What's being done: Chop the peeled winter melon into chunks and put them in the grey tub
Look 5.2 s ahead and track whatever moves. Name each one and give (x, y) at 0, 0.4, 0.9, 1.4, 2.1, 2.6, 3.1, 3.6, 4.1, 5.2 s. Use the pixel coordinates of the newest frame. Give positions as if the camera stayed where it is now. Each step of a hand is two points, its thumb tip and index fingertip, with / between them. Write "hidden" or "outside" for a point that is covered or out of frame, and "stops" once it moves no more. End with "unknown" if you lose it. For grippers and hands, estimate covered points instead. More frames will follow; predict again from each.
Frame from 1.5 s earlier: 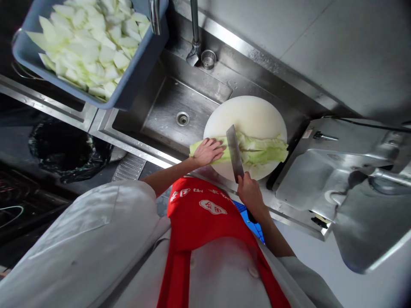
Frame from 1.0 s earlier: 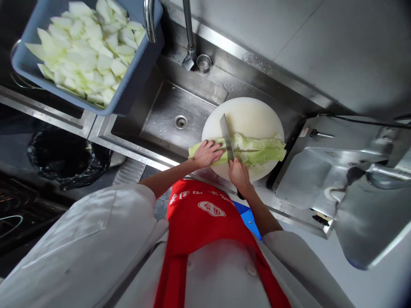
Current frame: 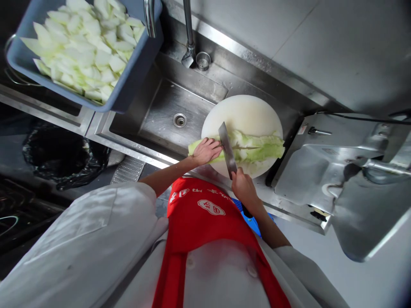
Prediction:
steel cleaver with black handle: (228, 152) (221, 137) (225, 142) (221, 141) (219, 139) (227, 136) (278, 184) (260, 188) (254, 185) (214, 167)
peeled winter melon block: (202, 150) (202, 150) (202, 150) (202, 150) (208, 151) (197, 132) (236, 108) (231, 110) stops
bunch of winter melon slices: hidden hidden hidden hidden (240, 151) (240, 151) (240, 151) (248, 157) (245, 156) (239, 154)
left hand: (220, 152)/(222, 150) (220, 154)/(221, 150) (217, 152)/(219, 150) (218, 151)/(220, 149) (210, 165)/(212, 142) (199, 147)/(192, 122) (238, 123)/(235, 100) (233, 158)/(234, 137) (236, 161)/(239, 140) (234, 161)/(237, 145)
right hand: (234, 173)/(234, 175) (225, 158)/(224, 158) (229, 165)/(229, 165) (226, 165)/(225, 165) (224, 159)/(223, 159) (231, 161)/(231, 163) (272, 204)/(267, 211) (252, 199)/(250, 203) (244, 194)/(244, 199) (209, 167)/(208, 170)

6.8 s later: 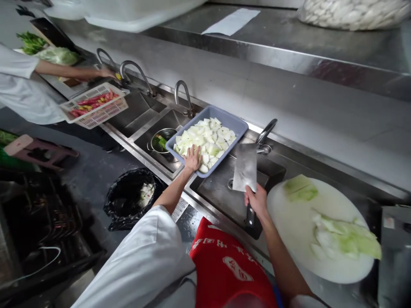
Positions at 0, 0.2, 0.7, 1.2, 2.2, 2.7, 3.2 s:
steel cleaver with black handle: (245, 169) (317, 236) outside (342, 272) (320, 253) (235, 160) (222, 145)
bunch of winter melon slices: (337, 237) (337, 237) (337, 237) (349, 241) (344, 232) (233, 138) (211, 134)
left hand: (201, 156)/(199, 147) (205, 154)/(205, 148) (303, 218)/(309, 216) (340, 260)/(348, 243) (346, 260)/(361, 250) (241, 150)/(237, 136) (222, 149)/(224, 140)
right hand: (244, 187)/(249, 191) (299, 248)/(304, 262) outside (326, 272)/(316, 276) (309, 252)/(304, 247) (229, 169)/(230, 167) (221, 161)/(222, 159)

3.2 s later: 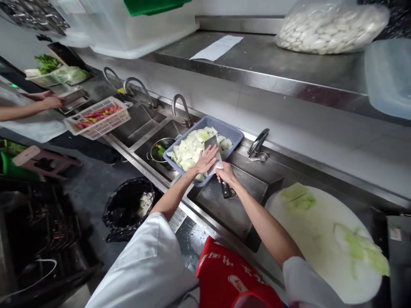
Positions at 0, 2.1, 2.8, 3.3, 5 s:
steel cleaver with black handle: (215, 154) (371, 283) (366, 273) (264, 193) hidden
bunch of winter melon slices: (364, 251) (356, 252) (384, 269) (270, 180) hidden
left hand: (216, 158)/(218, 148) (355, 261)/(362, 246) (389, 283)/(397, 265) (275, 185)/(273, 168) unknown
right hand: (214, 169)/(215, 167) (353, 288)/(348, 291) (351, 277)/(344, 282) (260, 202)/(258, 205) unknown

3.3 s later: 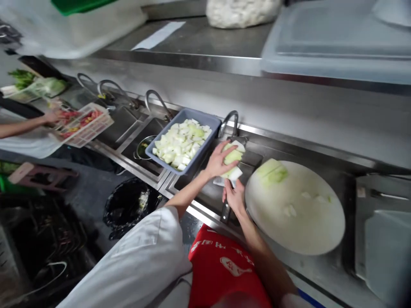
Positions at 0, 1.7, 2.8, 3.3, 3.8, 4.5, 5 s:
steel cleaver with black handle: (230, 170) hidden hidden hidden hidden (371, 294) (345, 244)
small winter melon scraps: (316, 198) (316, 198) (316, 198) (316, 198) (322, 199) (331, 201) (316, 203)

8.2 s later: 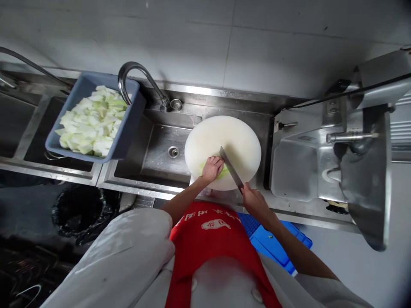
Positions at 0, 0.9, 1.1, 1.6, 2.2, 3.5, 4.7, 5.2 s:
steel cleaver with black handle: (231, 169) (227, 163) (222, 157) (226, 163) (223, 157) (216, 156) (219, 165) (213, 159)
left hand: (224, 164)/(224, 164) (223, 164)/(224, 165) (223, 164)/(224, 164) (222, 165)/(224, 165) (221, 166)/(222, 166) (218, 167)/(220, 167) (216, 169)/(218, 169) (213, 169)/(216, 168)
right hand: (243, 191)/(244, 190) (238, 183)/(240, 184) (232, 177)/(233, 176) (236, 182)/(238, 183) (232, 178)/(234, 177) (226, 178)/(228, 176) (228, 185)/(231, 185) (221, 178)/(222, 177)

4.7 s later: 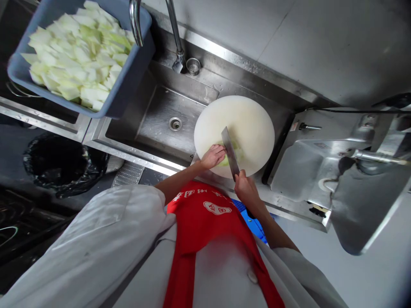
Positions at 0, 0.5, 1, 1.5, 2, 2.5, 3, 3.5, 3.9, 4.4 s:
steel cleaver with black handle: (231, 153) (224, 144) (226, 147) (227, 152) (222, 142) (219, 143) (221, 148) (221, 154) (217, 143) (216, 145)
peeled winter melon block: (218, 157) (216, 156) (217, 156) (215, 157) (214, 157) (212, 158) (212, 157) (210, 158) stops
left hand: (226, 156)/(227, 156) (224, 155)/(225, 155) (224, 156)/(226, 155) (223, 157)/(225, 156) (221, 157)/(222, 158) (219, 157)/(221, 158) (219, 158)/(221, 158) (217, 158)/(220, 158) (214, 159)/(219, 158) (213, 159)/(217, 158)
right hand: (236, 175)/(238, 176) (229, 166)/(229, 165) (231, 170)/(232, 169) (233, 174)/(234, 174) (228, 166)/(228, 166) (224, 165)/(225, 164) (225, 173)/(226, 172) (227, 176)/(228, 176) (222, 168)/(223, 167) (220, 167)/(221, 166)

